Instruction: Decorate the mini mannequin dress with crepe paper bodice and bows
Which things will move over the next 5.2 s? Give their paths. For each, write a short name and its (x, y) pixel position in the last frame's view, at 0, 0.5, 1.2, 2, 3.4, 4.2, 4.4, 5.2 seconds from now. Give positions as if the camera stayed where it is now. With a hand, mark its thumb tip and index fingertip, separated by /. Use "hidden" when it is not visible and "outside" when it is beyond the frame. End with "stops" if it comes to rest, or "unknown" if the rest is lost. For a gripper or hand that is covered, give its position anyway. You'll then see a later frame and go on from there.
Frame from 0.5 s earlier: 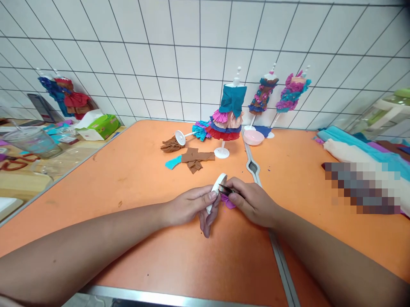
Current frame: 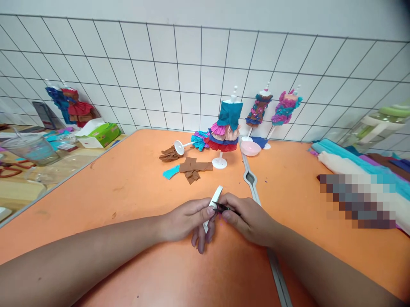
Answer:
white tape roll: (213, 206) (214, 206) (170, 189) stops
yellow and green thread snips: (221, 207) (225, 205) (243, 194) hidden (255, 197) stops
purple crepe paper bow: (226, 211) (226, 211) (226, 211) (226, 211) (225, 208) (227, 204) (224, 205) (213, 198)
left hand: (219, 208)/(218, 220) (219, 207)/(219, 219) (163, 208)/(173, 200) (220, 232)/(229, 220) (221, 235)/(230, 216) (214, 219)/(225, 197) (219, 214)/(222, 196) (213, 195)/(208, 184)
right hand: (221, 213)/(219, 213) (220, 209)/(220, 211) (241, 197)/(246, 195) (237, 196)/(236, 199) (233, 210)/(224, 208) (233, 201)/(226, 204) (229, 200)/(223, 205) (225, 202)/(217, 188)

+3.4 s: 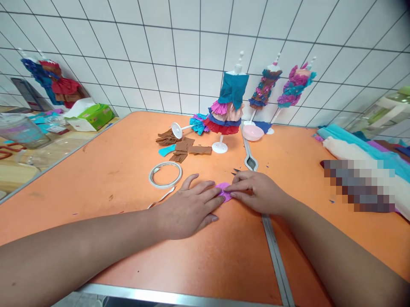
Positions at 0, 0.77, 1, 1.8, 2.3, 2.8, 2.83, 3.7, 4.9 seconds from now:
purple crepe paper bow: (224, 191) (227, 187) (223, 188) (212, 182) (216, 191) (217, 187) (217, 186) (266, 58) (239, 79)
left hand: (219, 217)/(228, 199) (212, 202)/(225, 180) (217, 197)/(221, 179) (211, 179)/(206, 167) (215, 183)/(212, 169) (218, 185)/(213, 186) (218, 184)/(213, 185) (232, 57)/(216, 57) (227, 78)/(228, 74)
right hand: (232, 193)/(222, 192) (232, 184)/(225, 188) (228, 183)/(222, 189) (224, 185)/(216, 171) (218, 190)/(218, 190) (217, 188)/(215, 187) (217, 188)/(215, 187) (272, 53)/(261, 63) (241, 80)/(239, 87)

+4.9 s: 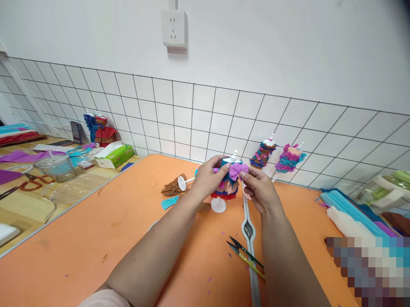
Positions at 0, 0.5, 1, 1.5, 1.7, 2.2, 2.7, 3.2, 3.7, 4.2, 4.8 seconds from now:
yellow and green thread snips: (247, 258) (247, 258) (247, 258) (247, 258) (247, 258) (247, 258) (247, 258) (239, 251) (247, 252) (270, 279) (270, 279)
brown crepe paper piece: (204, 208) (204, 208) (204, 208) (204, 208) (204, 208) (204, 208) (204, 208) (200, 209) (214, 231) (220, 260) (219, 270)
left hand: (229, 165)/(231, 158) (231, 166)/(233, 159) (230, 161)/(232, 161) (234, 172)/(231, 160) (233, 171)/(231, 160) (234, 170)/(230, 155) (197, 176)/(200, 171) (194, 212)/(197, 210) (209, 233)/(209, 233) (219, 278)/(213, 275) (211, 258)/(207, 256)
right hand: (240, 172)/(239, 171) (240, 170)/(240, 171) (239, 171)/(240, 173) (237, 173)/(238, 169) (242, 172)/(241, 169) (245, 166)/(245, 166) unknown

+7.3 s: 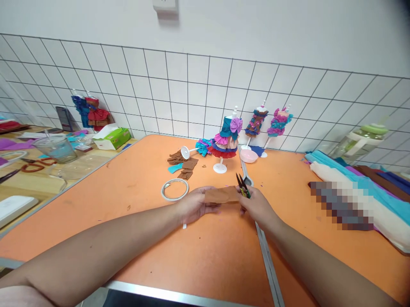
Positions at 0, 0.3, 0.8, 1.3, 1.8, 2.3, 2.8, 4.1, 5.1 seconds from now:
yellow and green thread snips: (244, 188) (239, 191) (242, 185) (226, 220) (229, 219) stops
brown crepe paper piece: (222, 196) (221, 200) (220, 190) (213, 177) (217, 180) (218, 182) (216, 185) (219, 189) (222, 194)
left hand: (220, 195)/(223, 192) (220, 194)/(223, 188) (219, 194)/(221, 181) (214, 184)/(208, 171) (220, 189)/(214, 173) (221, 191)/(215, 173) (214, 183)/(206, 167) (218, 189)/(209, 169) (217, 189)/(212, 174)
right hand: (230, 194)/(234, 196) (229, 197)/(235, 201) (234, 187)/(235, 189) (220, 203)/(220, 211) (222, 200)/(220, 210) (223, 200)/(221, 210) (220, 202)/(223, 214) (223, 200)/(222, 212) (222, 199)/(225, 229)

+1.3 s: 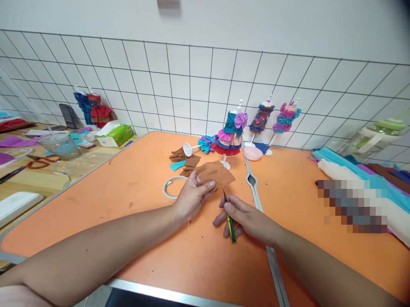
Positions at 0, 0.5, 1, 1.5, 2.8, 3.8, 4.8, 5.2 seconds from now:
brown crepe paper piece: (216, 175) (220, 178) (221, 180) (219, 183) (223, 188) (225, 192) (224, 202) (224, 203)
left hand: (217, 182)/(210, 169) (223, 187)/(217, 171) (224, 189)/(219, 170) (217, 181)/(209, 165) (221, 187)/(212, 167) (221, 187)/(215, 171) (225, 192)/(218, 175) (225, 191)/(219, 178)
right hand: (223, 202)/(223, 210) (226, 199)/(223, 208) (226, 199)/(224, 209) (224, 201)/(227, 213) (226, 199)/(225, 211) (226, 197)/(228, 229) (225, 199)/(230, 226) (225, 199)/(229, 214)

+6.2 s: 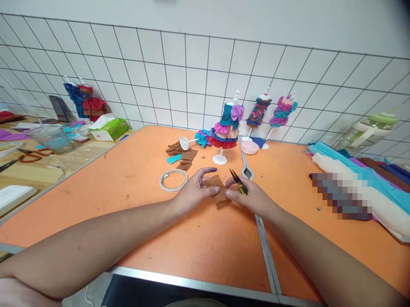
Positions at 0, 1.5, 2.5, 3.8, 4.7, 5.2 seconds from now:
white tape roll: (174, 179) (212, 179) (210, 179) (204, 178) (203, 172) (206, 178)
yellow and green thread snips: (240, 183) (241, 181) (233, 200) (232, 192) (243, 181) (230, 195)
brown crepe paper piece: (218, 190) hidden hidden hidden (227, 185) (227, 185)
left hand: (223, 188)/(218, 170) (224, 190)/(225, 168) (218, 183)/(220, 171) (212, 195)/(217, 192) (216, 186)/(209, 191) (217, 191)/(212, 195)
right hand: (228, 186)/(228, 185) (228, 184)/(233, 182) (235, 194)/(224, 195) (232, 194)/(229, 191) (230, 182)/(228, 180) (227, 195)/(220, 190)

